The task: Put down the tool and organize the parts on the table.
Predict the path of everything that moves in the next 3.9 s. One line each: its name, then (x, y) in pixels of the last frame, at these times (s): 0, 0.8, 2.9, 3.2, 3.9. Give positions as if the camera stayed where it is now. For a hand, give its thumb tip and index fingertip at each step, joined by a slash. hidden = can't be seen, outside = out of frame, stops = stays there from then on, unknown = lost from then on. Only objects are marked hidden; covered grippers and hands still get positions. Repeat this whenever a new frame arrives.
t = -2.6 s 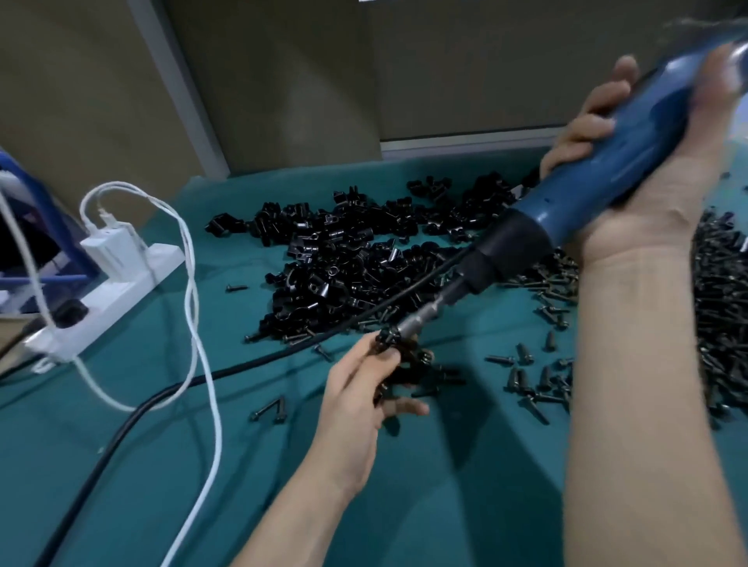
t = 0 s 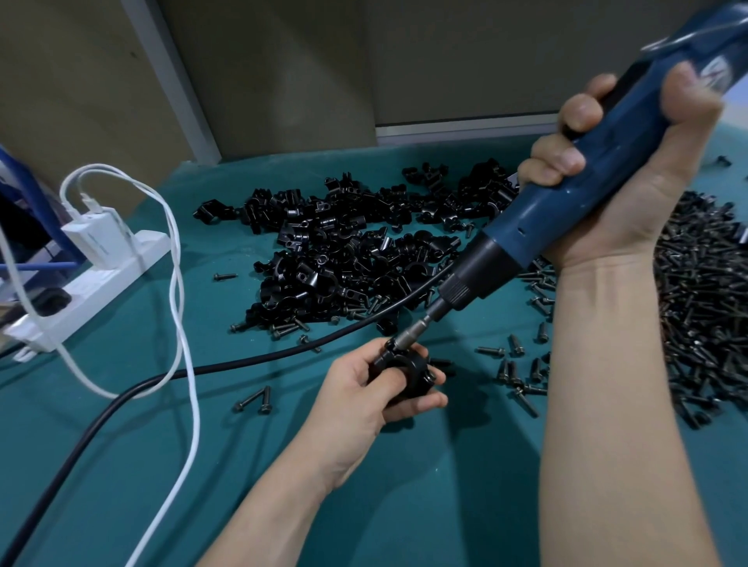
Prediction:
blue electric screwdriver: (561, 199) (558, 209) hidden (578, 257) (541, 271)
assembled black ring clamp: (403, 369) (405, 373) hidden (402, 391) (361, 325)

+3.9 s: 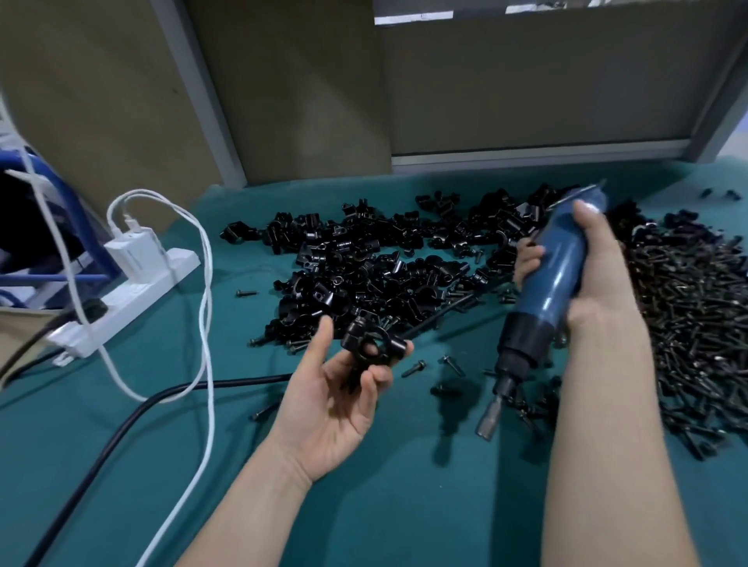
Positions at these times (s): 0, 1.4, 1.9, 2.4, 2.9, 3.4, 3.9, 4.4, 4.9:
blue electric screwdriver: (546, 298) (476, 349) stops
assembled black ring clamp: (373, 343) outside hidden hidden hidden hidden hidden hidden hidden
small black clamp half: hidden hidden hidden hidden (625, 213) (629, 226) (385, 327) (367, 336) (363, 311)
black clamp body: hidden hidden hidden hidden hidden hidden hidden (394, 275) (408, 281)
right hand: (563, 203)/(530, 230) outside outside (615, 253)/(620, 231) (628, 217)/(612, 209) (622, 225)/(624, 214) (389, 311)/(392, 323) (392, 277)/(382, 263) (399, 275)/(413, 288)

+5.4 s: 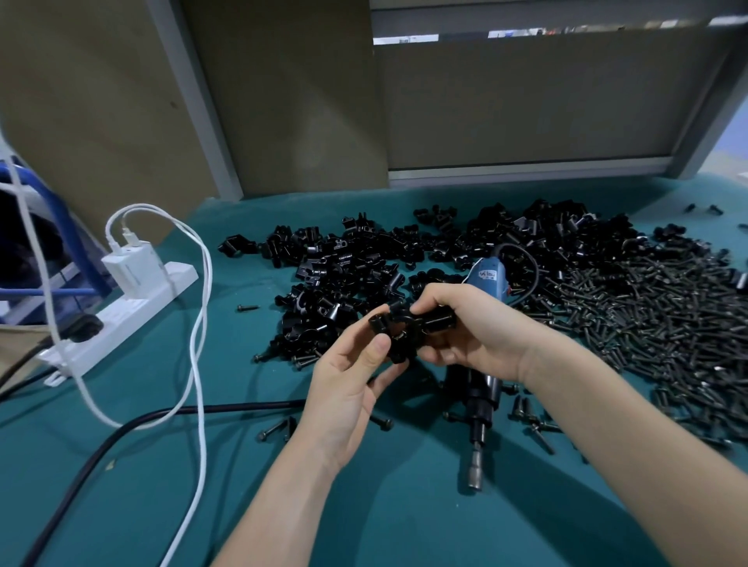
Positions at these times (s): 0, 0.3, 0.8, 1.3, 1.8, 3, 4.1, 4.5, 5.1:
black clamp body: (425, 323) (424, 327) (431, 336) (436, 348) (436, 333) (409, 341) (407, 325) (403, 318) (408, 332)
left hand: (386, 338)/(389, 307) (390, 336)/(391, 302) (401, 344)/(396, 304) (414, 357)/(408, 308) (412, 351)/(407, 312) (401, 351)/(399, 315) (398, 337)/(376, 301) (391, 329)/(373, 302) (382, 322)/(379, 295)
right hand: (407, 311)/(413, 321) (405, 318)/(413, 328) (405, 324)/(406, 344) (406, 335)/(410, 353) (411, 314)/(421, 337) (406, 340)/(374, 335) (407, 309)/(391, 311) (402, 318)/(385, 298) (405, 315)/(401, 319)

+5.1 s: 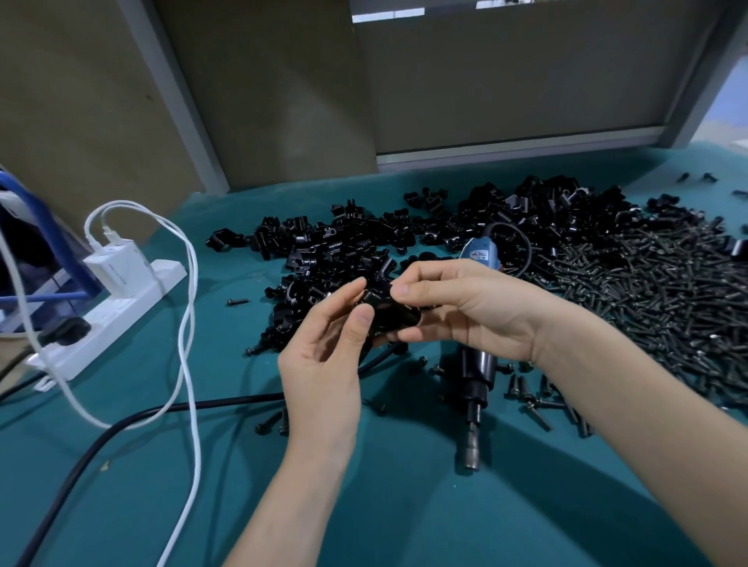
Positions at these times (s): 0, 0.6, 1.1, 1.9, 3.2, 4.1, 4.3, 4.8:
small black clamp half: (374, 306) (371, 309) (368, 300) (366, 294) (378, 315) (419, 334) (421, 337) (405, 329)
black clamp body: (396, 316) (392, 323) (386, 316) (382, 312) (393, 328) (431, 349) (431, 351) (417, 345)
metal screw: hidden hidden hidden hidden hidden (532, 287) (538, 243) (403, 300)
left hand: (369, 307)/(365, 280) (368, 311)/(373, 284) (368, 298)/(361, 279) (380, 313)/(357, 277) (378, 329)/(373, 310) (422, 353)/(410, 324) (424, 352)/(416, 323) (411, 339)/(402, 321)
right hand: (392, 299)/(390, 303) (384, 299)/(366, 313) (374, 300)/(359, 294) (373, 304)/(364, 288) (482, 243)/(481, 241) (537, 284)/(539, 283) (535, 249)/(538, 235) (400, 301)/(405, 290)

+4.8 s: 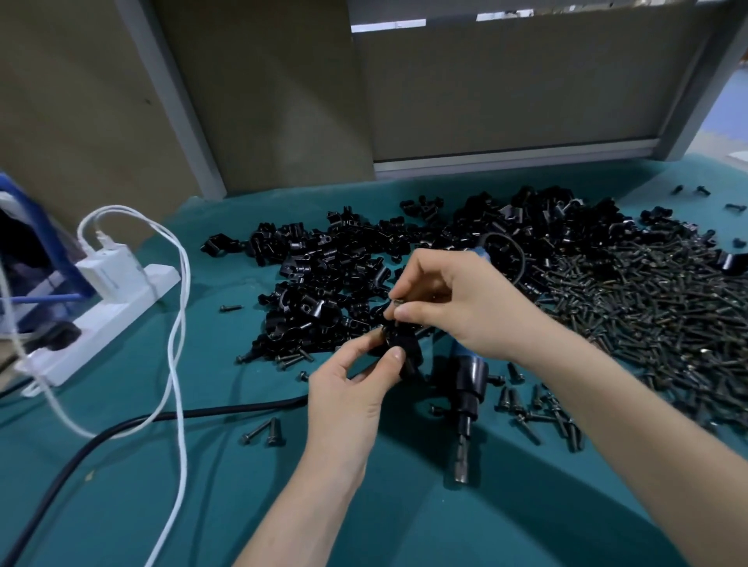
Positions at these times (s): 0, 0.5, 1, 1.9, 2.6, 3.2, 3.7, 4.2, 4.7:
small black clamp half: (396, 340) (392, 344) (383, 332) (364, 334) (388, 319) (377, 323) (373, 330) (373, 330) (379, 340)
black clamp body: (408, 357) (404, 359) (396, 349) (381, 340) (406, 335) (397, 338) (391, 350) (391, 352) (398, 356)
metal screw: (394, 311) (380, 325) (373, 318) (369, 313) (396, 298) (386, 307) (381, 319) (382, 321) (375, 334)
left hand: (402, 350)/(393, 331) (402, 343)/(397, 322) (389, 342)/(388, 324) (384, 343)/(365, 321) (387, 340)/(379, 339) (378, 337)/(373, 320) (373, 338)/(376, 310) (386, 340)/(377, 302) (394, 351)/(385, 326)
right hand: (391, 312)/(396, 301) (383, 321)/(386, 316) (374, 320)/(378, 318) (377, 315)/(378, 317) (400, 299)/(393, 298) (391, 305)/(384, 307) (383, 329)/(382, 318) (378, 331)/(383, 317) (454, 268)/(478, 272)

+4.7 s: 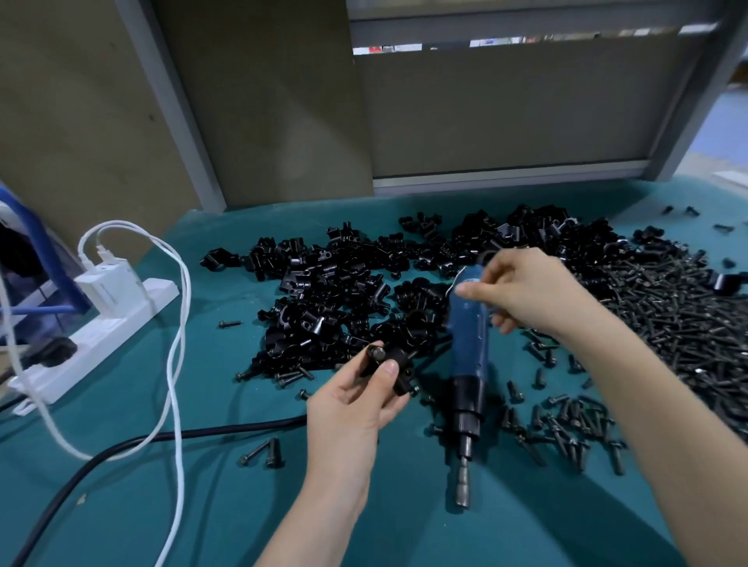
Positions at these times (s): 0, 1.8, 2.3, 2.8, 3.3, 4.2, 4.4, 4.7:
blue electric screwdriver: (469, 362) hidden (560, 189) (585, 192) (605, 206) (502, 299) (495, 298) (481, 311)
small black clamp half: (381, 359) hidden (423, 412) (426, 428) (432, 426) (382, 367) (381, 364) (374, 348)
black clamp body: (400, 375) hidden (435, 430) (434, 444) (443, 442) (396, 358) (397, 355) (389, 347)
metal screw: (376, 353) hidden (428, 397) (432, 411) (436, 409) (389, 369) (388, 363) (365, 335)

